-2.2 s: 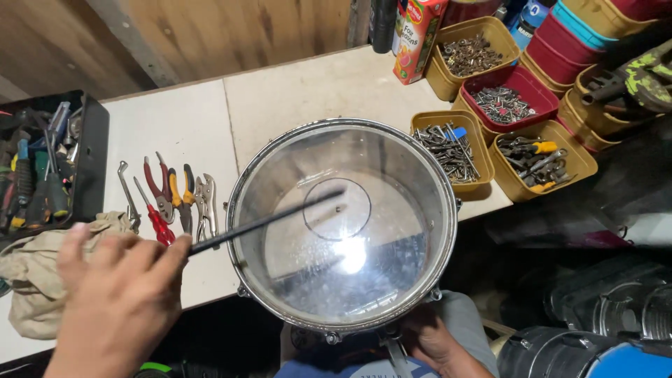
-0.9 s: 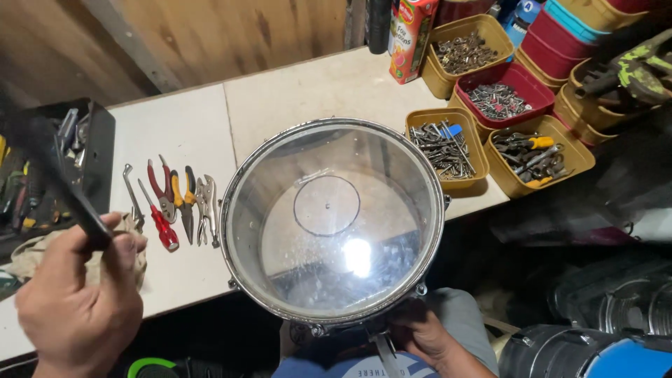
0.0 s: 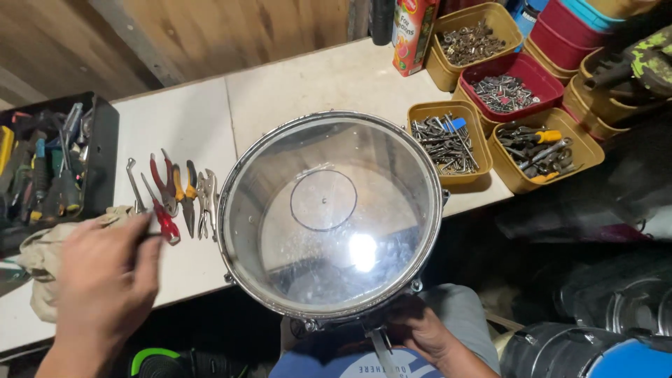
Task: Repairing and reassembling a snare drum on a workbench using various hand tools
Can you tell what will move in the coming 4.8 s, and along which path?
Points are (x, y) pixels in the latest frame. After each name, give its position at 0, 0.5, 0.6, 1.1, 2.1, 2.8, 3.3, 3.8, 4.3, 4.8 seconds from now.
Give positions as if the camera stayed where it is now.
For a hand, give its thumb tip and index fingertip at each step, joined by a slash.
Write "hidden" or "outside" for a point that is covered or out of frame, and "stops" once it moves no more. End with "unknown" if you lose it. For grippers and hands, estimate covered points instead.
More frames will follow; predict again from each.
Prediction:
snare drum with clear heads: (330, 217) (329, 217) (328, 215) (311, 168) (242, 74) (198, 39) (241, 39) (274, 34) (258, 42) (254, 125)
black drumstick: (145, 231) (163, 179) (169, 201) (135, 225) (138, 191) (168, 232) (150, 244) (148, 223) stops
left hand: (156, 242)/(151, 242) (149, 257)/(141, 230) (145, 263)/(136, 240) (156, 290)/(142, 279) (154, 225)/(165, 228) (181, 253)/(187, 251) (169, 275)/(147, 258) (199, 243)/(180, 229) (279, 140)/(298, 152) (227, 190)/(236, 196)
right hand: (387, 320)/(383, 303) (387, 321)/(381, 301) (385, 320)/(379, 297) (350, 249)/(348, 280) outside (194, 19)/outside outside outside outside (331, 122)/(357, 134)

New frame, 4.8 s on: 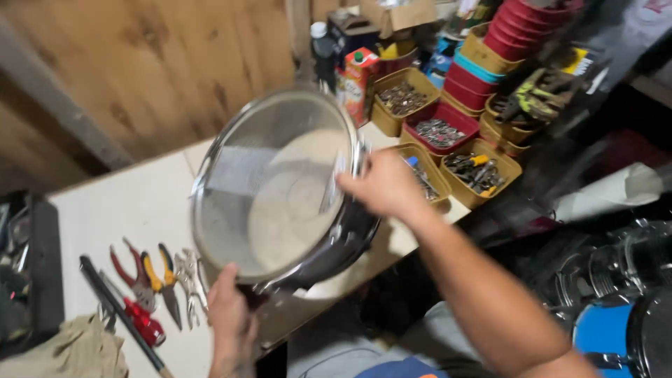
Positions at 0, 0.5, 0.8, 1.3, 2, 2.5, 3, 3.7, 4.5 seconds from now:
snare drum with clear heads: (286, 191) (300, 213) (297, 196) stops
left hand: (231, 263)/(240, 267) (225, 246)/(223, 263) (223, 226)/(185, 219) (244, 202)/(204, 189) (223, 189)/(200, 190) (222, 190)/(203, 197) stops
right hand: (339, 177)/(363, 183) (366, 270)/(370, 260) (390, 247)/(385, 235) (325, 178)/(329, 163) (311, 190)/(309, 178) (302, 209)/(291, 189) (287, 219)/(284, 194) (325, 179)/(314, 175) (320, 185)/(312, 184)

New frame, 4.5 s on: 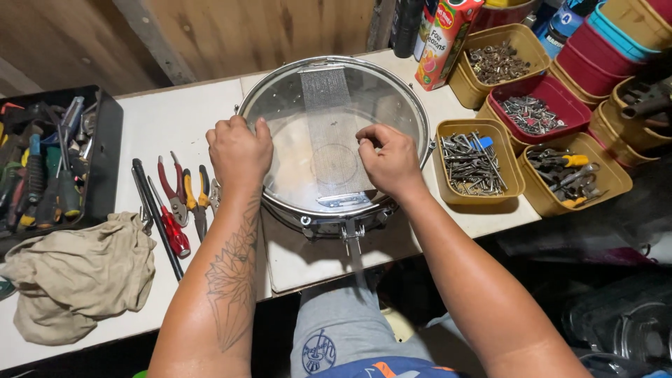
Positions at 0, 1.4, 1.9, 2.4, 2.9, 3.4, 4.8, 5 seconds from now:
right hand: (365, 141)/(357, 137) (335, 160)/(342, 145) (324, 180)/(325, 155) (328, 164)/(334, 148) (325, 173)/(328, 159) (330, 170)/(332, 160) (331, 230)/(341, 197) (331, 224)/(340, 196)

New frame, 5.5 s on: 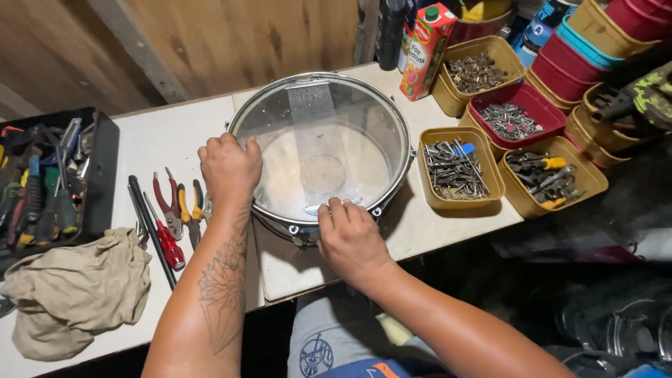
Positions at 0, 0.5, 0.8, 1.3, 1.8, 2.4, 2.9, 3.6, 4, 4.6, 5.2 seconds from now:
left hand: (252, 142)/(233, 147) (253, 142)/(234, 146) (273, 142)/(264, 128) (314, 154)/(320, 147) (259, 168)/(261, 148) (312, 163)/(318, 157) (270, 164)/(267, 148) (326, 162)/(327, 142) (289, 162)/(289, 154) (272, 163)/(257, 142) (275, 150)/(231, 134)
right hand: (320, 236)/(324, 209) (325, 218)/(327, 208) (328, 218)/(327, 209) (328, 222)/(328, 211) (328, 221)/(326, 208) (328, 221)/(326, 211) (327, 220)/(326, 209) (310, 256)/(315, 217) (311, 253)/(318, 214) (314, 249)/(315, 214) (377, 275)/(380, 257)

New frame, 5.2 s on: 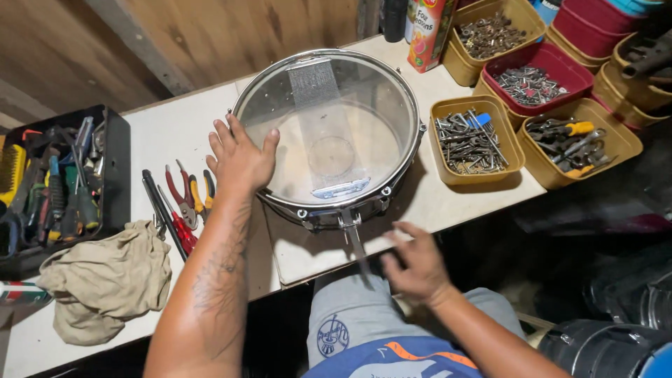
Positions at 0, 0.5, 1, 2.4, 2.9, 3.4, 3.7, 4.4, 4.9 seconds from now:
left hand: (276, 133)/(232, 119) (270, 129)/(223, 125) (266, 128)/(221, 125) (269, 131)/(222, 127) (270, 131)/(222, 128) (272, 128)/(221, 127) (244, 129)/(218, 132) (297, 314)/(292, 302) (365, 300)/(364, 291)
right hand: (388, 254)/(389, 235) (424, 199)/(426, 205) (428, 199)/(431, 207) (331, 235)/(366, 227) (333, 233)/(366, 231) (332, 230)/(366, 228) (333, 241)/(365, 229) (470, 300)/(479, 303) (477, 305)/(481, 304)

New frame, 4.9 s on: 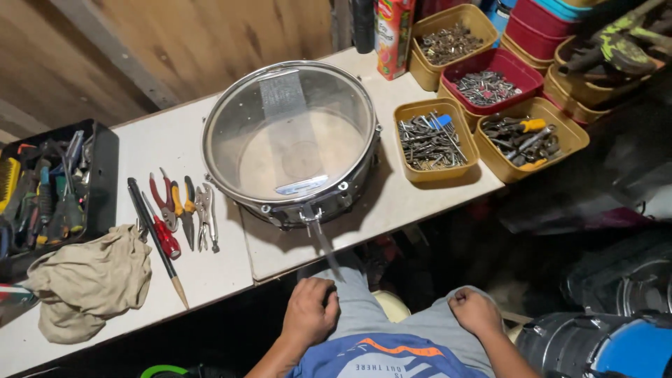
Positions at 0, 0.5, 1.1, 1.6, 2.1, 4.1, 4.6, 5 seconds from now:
red-handled pliers: (163, 201) (163, 201) (163, 201) (163, 201) (164, 199) (446, 226) (420, 181) (388, 144)
left hand: (334, 295)/(333, 286) (309, 273)/(308, 268) (172, 251)/(159, 252) (197, 226)/(188, 223) (172, 221)/(174, 222) (58, 202)/(47, 208) unknown
right hand: (451, 300)/(456, 300) (465, 296)/(469, 297) (463, 292)/(468, 296) unknown

